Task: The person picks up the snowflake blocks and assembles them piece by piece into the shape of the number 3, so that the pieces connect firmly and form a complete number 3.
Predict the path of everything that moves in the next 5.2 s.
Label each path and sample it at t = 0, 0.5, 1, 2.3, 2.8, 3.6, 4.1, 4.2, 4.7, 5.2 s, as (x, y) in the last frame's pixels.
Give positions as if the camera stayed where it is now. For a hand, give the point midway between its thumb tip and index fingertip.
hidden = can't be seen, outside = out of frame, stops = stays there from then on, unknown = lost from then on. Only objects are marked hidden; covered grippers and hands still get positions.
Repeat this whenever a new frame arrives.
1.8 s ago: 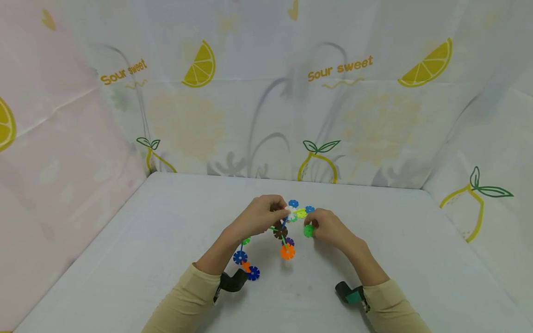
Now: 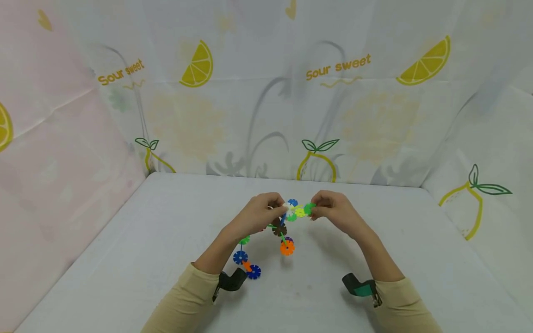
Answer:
green snowflake block: (309, 209) (310, 201) (308, 200) (305, 202) (305, 200) (305, 197) (304, 198) (303, 200) (300, 203) (292, 205)
right hand: (306, 210) (308, 201) (305, 200) (302, 201) (301, 199) (302, 197) (302, 197) (302, 197) (298, 200) (291, 203)

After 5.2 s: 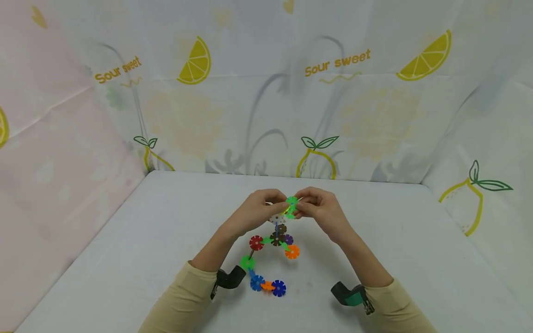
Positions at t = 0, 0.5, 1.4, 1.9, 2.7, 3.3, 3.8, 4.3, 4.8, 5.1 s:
purple snowflake block: (288, 240) (288, 240) (286, 238) (286, 238) (293, 230) (296, 210) (297, 204) stops
right hand: (290, 201) (289, 211) (283, 237) (284, 242) (289, 231) (293, 211) (294, 206) stops

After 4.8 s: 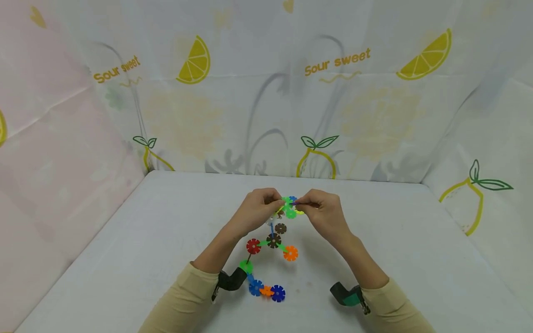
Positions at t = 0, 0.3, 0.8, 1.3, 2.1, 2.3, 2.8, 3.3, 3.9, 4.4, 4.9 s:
brown snowflake block: (281, 228) (281, 228) (281, 228) (281, 228) (281, 231) (281, 232) (281, 234) (281, 235) (285, 225) (291, 212) (295, 207)
right hand: (291, 206) (291, 206) (289, 206) (285, 219) (279, 233) (276, 234) (274, 237) (279, 238) (282, 228) (288, 214) (292, 208)

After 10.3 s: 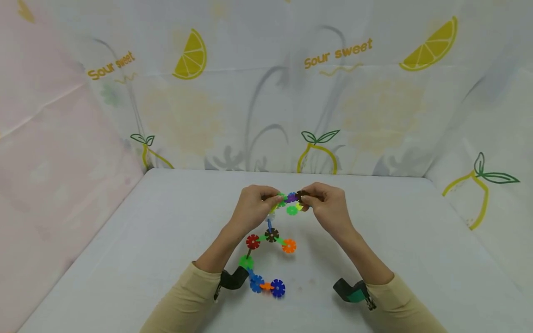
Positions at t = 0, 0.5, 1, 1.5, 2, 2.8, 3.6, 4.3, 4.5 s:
multicolored snowflake block assembly: (272, 235) (271, 235) (271, 233) (271, 232) (272, 233) (272, 235) (275, 236) (272, 247) (271, 248)
green snowflake block: (281, 200) (281, 200) (279, 198) (280, 196) (281, 198) (283, 201) (283, 199) (275, 208) (272, 210)
purple snowflake block: (291, 198) (291, 199) (292, 196) (290, 195) (292, 197) (293, 199) (293, 196) (282, 203) (281, 204)
brown snowflake block: (301, 197) (301, 197) (303, 193) (301, 193) (301, 196) (302, 197) (300, 193) (291, 198) (291, 200)
right hand: (297, 196) (295, 197) (299, 191) (296, 193) (295, 194) (296, 196) (296, 190) (287, 196) (286, 197)

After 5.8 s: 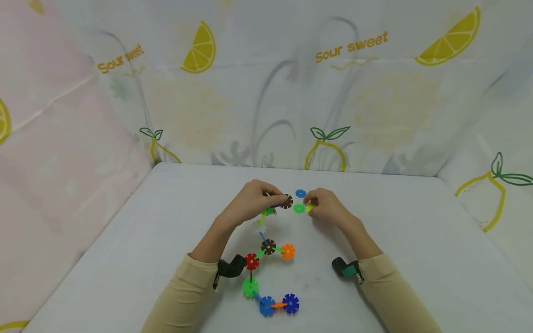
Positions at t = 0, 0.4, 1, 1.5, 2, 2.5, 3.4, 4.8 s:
yellow snowflake block: (309, 208) (311, 212) (305, 200) (301, 199) (297, 198) (296, 198) (296, 201) hidden
right hand: (303, 209) (307, 209) (302, 198) (298, 199) (296, 204) (294, 204) (295, 204) (310, 200)

